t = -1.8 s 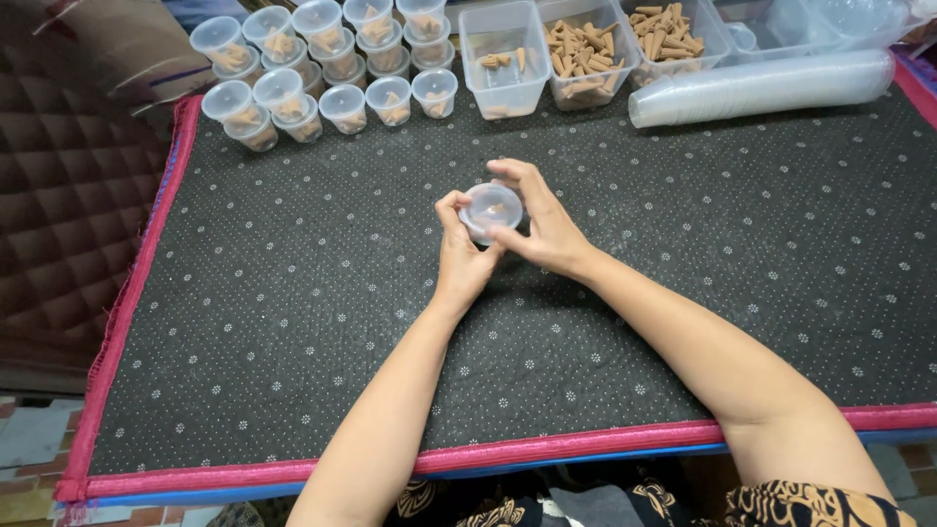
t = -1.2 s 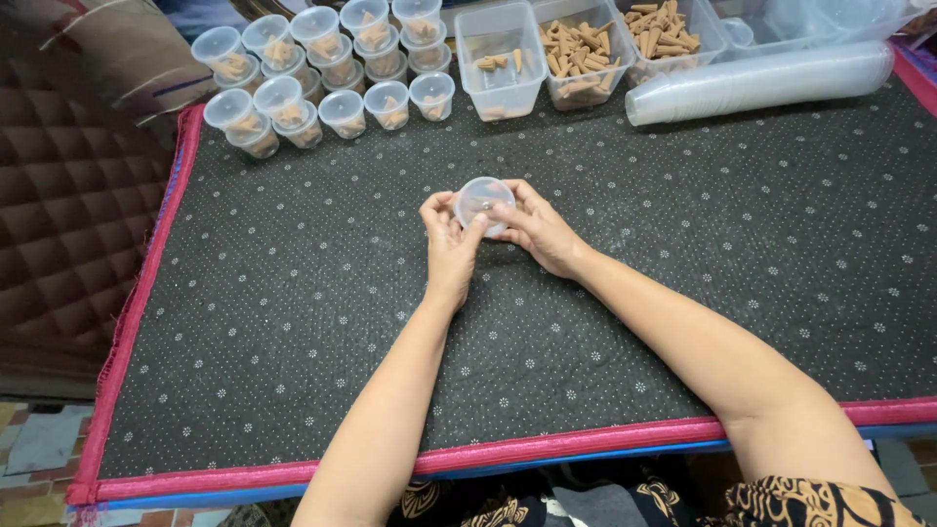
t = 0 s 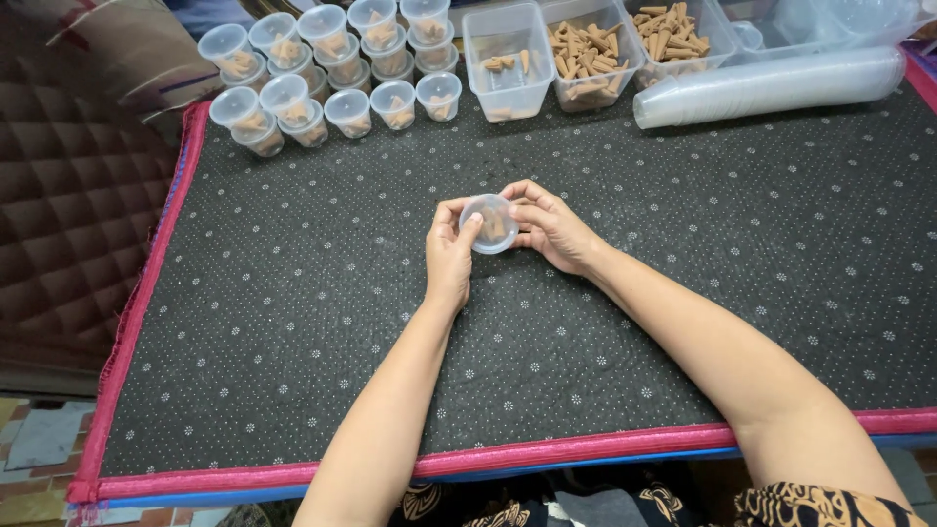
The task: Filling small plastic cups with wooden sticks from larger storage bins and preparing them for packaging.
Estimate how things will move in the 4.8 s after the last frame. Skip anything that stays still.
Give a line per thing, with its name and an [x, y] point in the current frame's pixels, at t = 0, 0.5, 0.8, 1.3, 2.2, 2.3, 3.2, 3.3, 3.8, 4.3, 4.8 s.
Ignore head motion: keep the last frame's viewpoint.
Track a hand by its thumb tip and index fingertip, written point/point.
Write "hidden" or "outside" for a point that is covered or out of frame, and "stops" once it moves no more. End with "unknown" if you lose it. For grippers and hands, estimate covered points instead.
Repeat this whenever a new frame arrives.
left hand: [479, 214]/[477, 204] [471, 211]/[474, 210] [463, 208]/[461, 207] [478, 212]/[464, 205] [464, 207]/[471, 205] [464, 207]/[470, 202] [465, 213]/[455, 203] [460, 211]/[458, 204] [473, 216]/[459, 201] [475, 215]/[457, 194] [464, 212]/[466, 196]

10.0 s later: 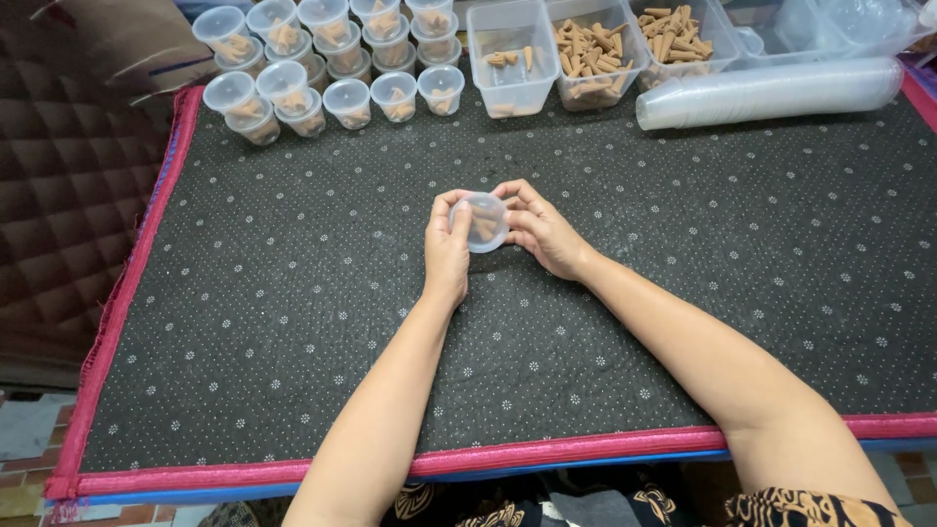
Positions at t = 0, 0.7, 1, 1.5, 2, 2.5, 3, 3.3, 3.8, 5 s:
left hand: [465, 203]/[470, 197] [468, 202]/[473, 190] [474, 209]/[460, 196] [480, 212]/[460, 196] [485, 218]/[464, 199] [470, 206]/[465, 194] [467, 202]/[475, 196] [468, 207]/[462, 199] [469, 209]/[461, 199] [475, 211]/[461, 199]

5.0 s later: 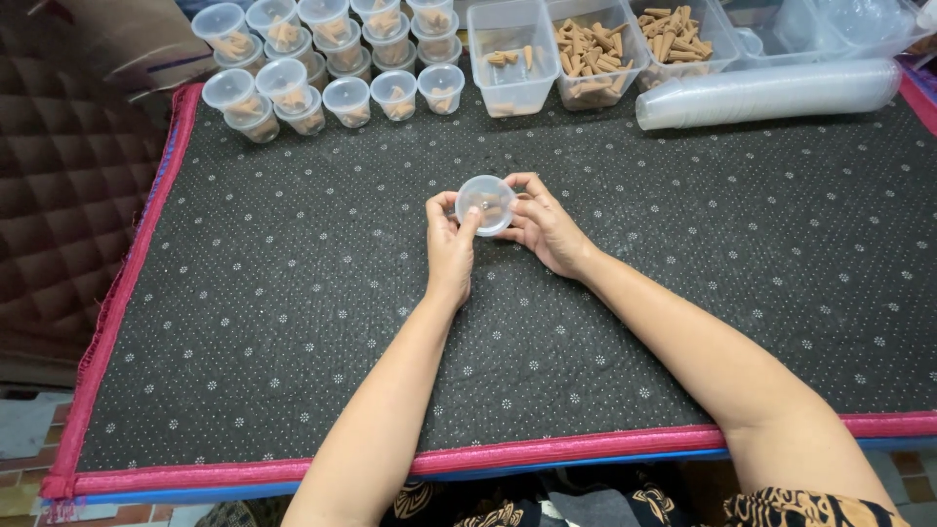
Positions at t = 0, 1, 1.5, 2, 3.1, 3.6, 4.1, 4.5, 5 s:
small clear lidded plastic cup with brown cones: [486, 205] [481, 223] [485, 208] [499, 210] [481, 215] [484, 204] [482, 210] stops

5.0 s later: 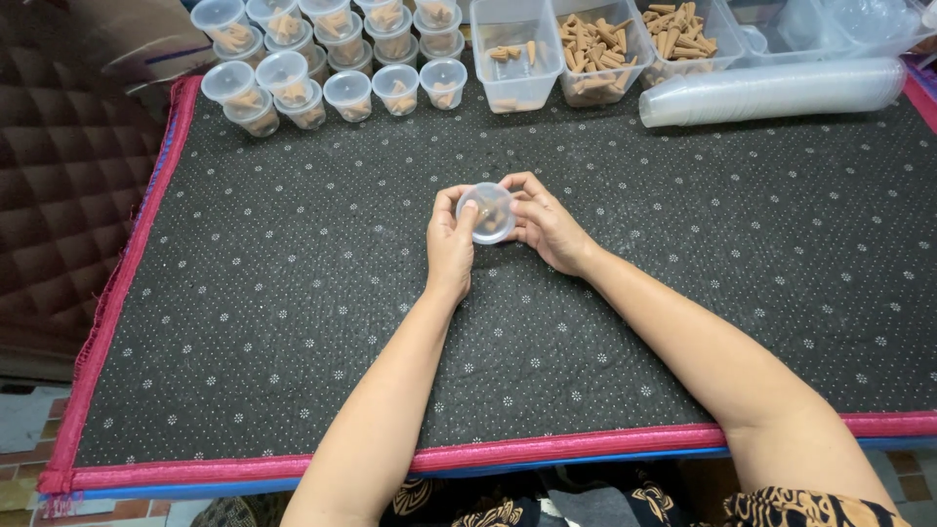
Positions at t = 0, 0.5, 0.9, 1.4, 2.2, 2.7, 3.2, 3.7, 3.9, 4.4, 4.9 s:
left hand: [472, 203]/[472, 191] [473, 204]/[464, 193] [480, 206]/[458, 190] [494, 210]/[479, 188] [472, 200]/[472, 188] [473, 203]/[473, 189] [483, 211]/[465, 190] [495, 219]/[469, 190] [484, 212]/[473, 190] [487, 212]/[461, 192] [493, 215]/[472, 187]

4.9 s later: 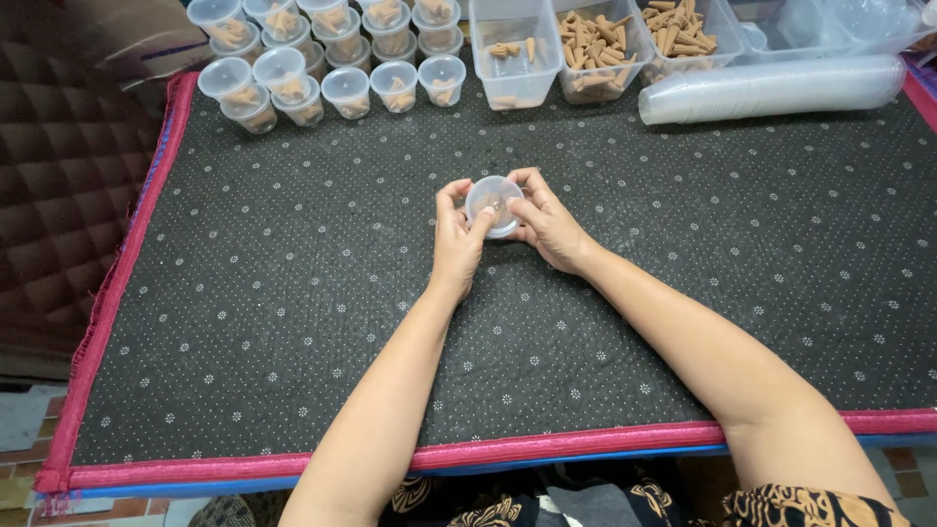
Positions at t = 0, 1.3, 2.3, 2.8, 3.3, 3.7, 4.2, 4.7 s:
small clear lidded plastic cup with brown cones: [495, 206] [500, 207] [394, 116] [332, 61] stops
left hand: [492, 212]/[471, 184] [502, 215]/[471, 187] [400, 147]/[370, 132] [364, 126]/[315, 86] [363, 127]/[317, 87] [364, 128]/[319, 89] [363, 130]/[318, 93] [395, 143]/[375, 103]
right hand: [506, 198]/[505, 182] [501, 202]/[505, 183] [411, 126]/[418, 106] [361, 82]/[358, 55] [359, 101]/[355, 59] [356, 104]/[353, 64] [355, 108]/[354, 60] [440, 103]/[413, 71]

